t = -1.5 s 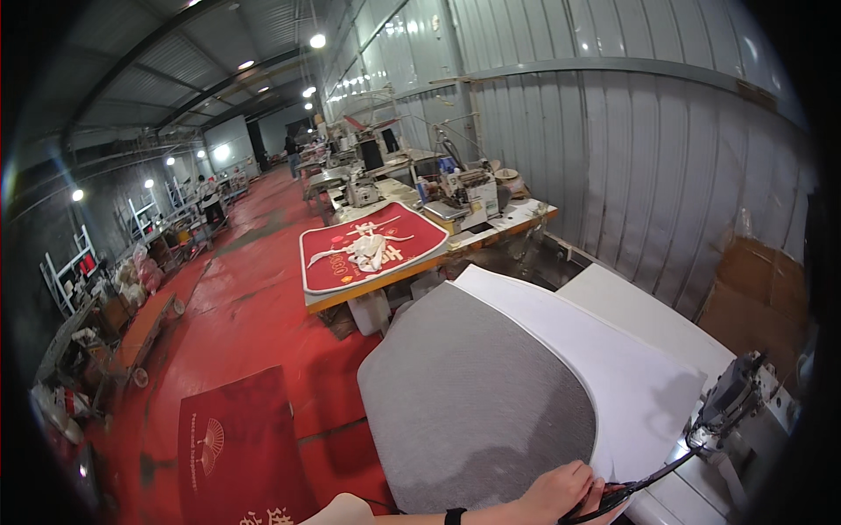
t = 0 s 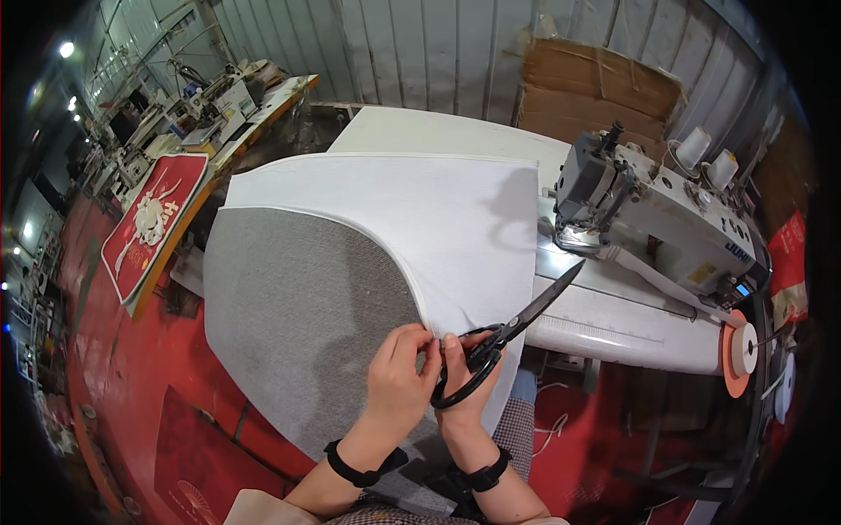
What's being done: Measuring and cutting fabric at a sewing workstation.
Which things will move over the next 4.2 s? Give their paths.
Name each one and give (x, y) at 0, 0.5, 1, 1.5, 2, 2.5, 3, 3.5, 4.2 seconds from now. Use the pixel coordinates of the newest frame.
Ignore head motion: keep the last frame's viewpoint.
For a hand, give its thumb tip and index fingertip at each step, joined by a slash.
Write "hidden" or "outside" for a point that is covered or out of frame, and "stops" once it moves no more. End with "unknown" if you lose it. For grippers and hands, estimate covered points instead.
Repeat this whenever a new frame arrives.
black tailor scissors: (506, 333) (507, 329) (509, 324) (509, 327) (483, 347) (479, 401) (484, 401) (490, 402) (502, 387)
right hand: (447, 337)/(473, 338) (450, 336)/(475, 338) (450, 333)/(477, 335) (448, 337)/(475, 338) (455, 380)/(471, 378) (476, 437)/(476, 445) (492, 428)/(490, 444) (497, 425)/(491, 447) (519, 397)/(536, 434)

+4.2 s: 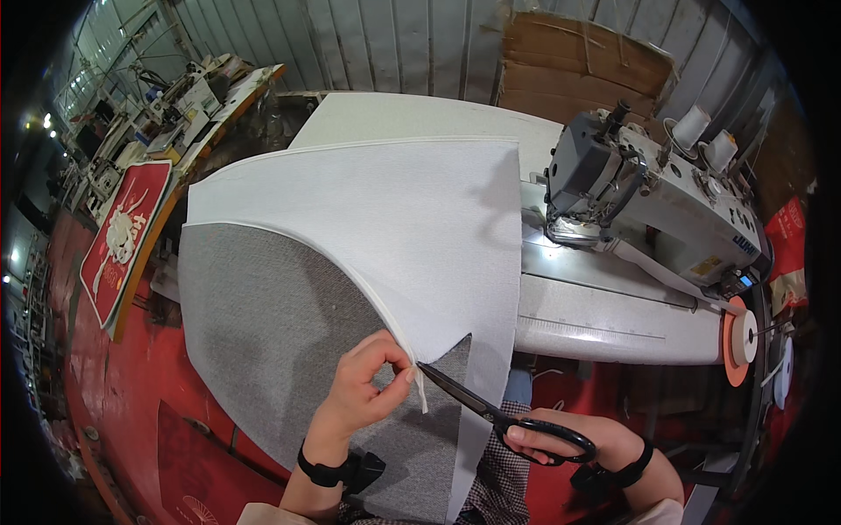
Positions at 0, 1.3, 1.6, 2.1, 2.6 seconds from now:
black tailor scissors: (494, 415) (495, 409) (613, 380) (643, 325) (650, 308)
white fabric panel with bound edge: (401, 226) (401, 224) (419, 223) (421, 225) (405, 214)
left hand: (410, 371)/(403, 369) (407, 372)/(401, 368) (414, 365)/(406, 363) (391, 355)/(390, 355) (392, 348)/(383, 344)
right hand: (513, 420)/(533, 450) (510, 420)/(541, 451) (604, 411)/(588, 428) (631, 347)/(654, 350) (456, 365)/(456, 315)

